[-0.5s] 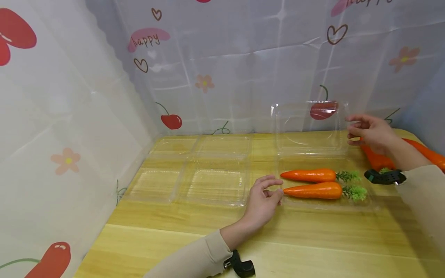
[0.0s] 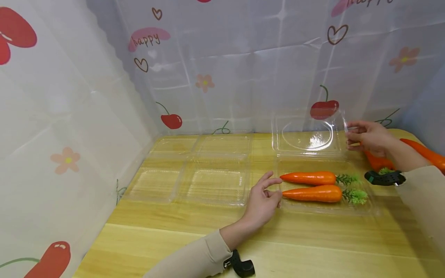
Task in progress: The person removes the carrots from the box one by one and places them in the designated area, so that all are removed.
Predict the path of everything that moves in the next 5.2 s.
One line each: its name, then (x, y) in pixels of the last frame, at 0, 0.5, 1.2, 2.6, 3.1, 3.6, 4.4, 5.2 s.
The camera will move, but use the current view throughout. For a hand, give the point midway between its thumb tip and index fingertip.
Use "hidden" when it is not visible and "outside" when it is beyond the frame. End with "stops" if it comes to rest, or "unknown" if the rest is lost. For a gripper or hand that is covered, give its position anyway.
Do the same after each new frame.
orange toy carrot with green leaves: (315, 178) (315, 178) (315, 178) (315, 178) (318, 181) (317, 182) (325, 163) (360, 163)
right hand: (345, 131) (346, 140) unknown

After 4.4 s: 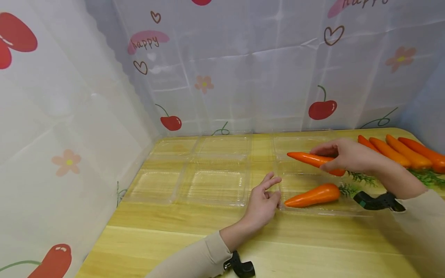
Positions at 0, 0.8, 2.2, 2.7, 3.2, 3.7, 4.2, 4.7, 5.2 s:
orange toy carrot with green leaves: (322, 162) (357, 162) (421, 182) (421, 191) (421, 202) stops
right hand: (315, 162) (352, 154) (423, 168) unknown

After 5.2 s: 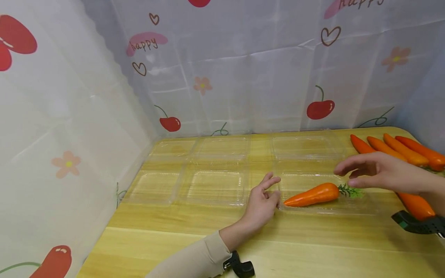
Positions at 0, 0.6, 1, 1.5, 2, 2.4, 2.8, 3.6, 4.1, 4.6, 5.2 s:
orange toy carrot with green leaves: (317, 195) (317, 195) (317, 195) (317, 196) (316, 190) (318, 178) (333, 168) (395, 160) hidden hidden (442, 191)
right hand: (343, 177) (321, 176) (318, 183) (314, 196) (312, 192) (314, 179) (327, 169) (391, 154) unknown

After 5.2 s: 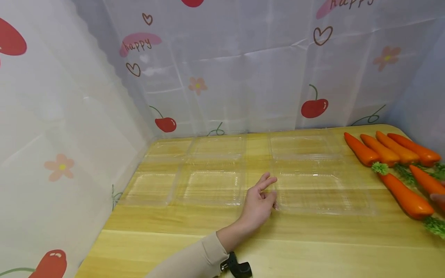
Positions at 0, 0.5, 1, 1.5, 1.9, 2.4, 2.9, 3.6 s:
clear plastic clamshell box: (311, 169) (311, 169) (311, 169) (311, 168) (305, 167) (295, 167) (285, 167) (282, 168)
left hand: (279, 185) (279, 185) (279, 186) (275, 185) (271, 180) (261, 177) (250, 177) (246, 175)

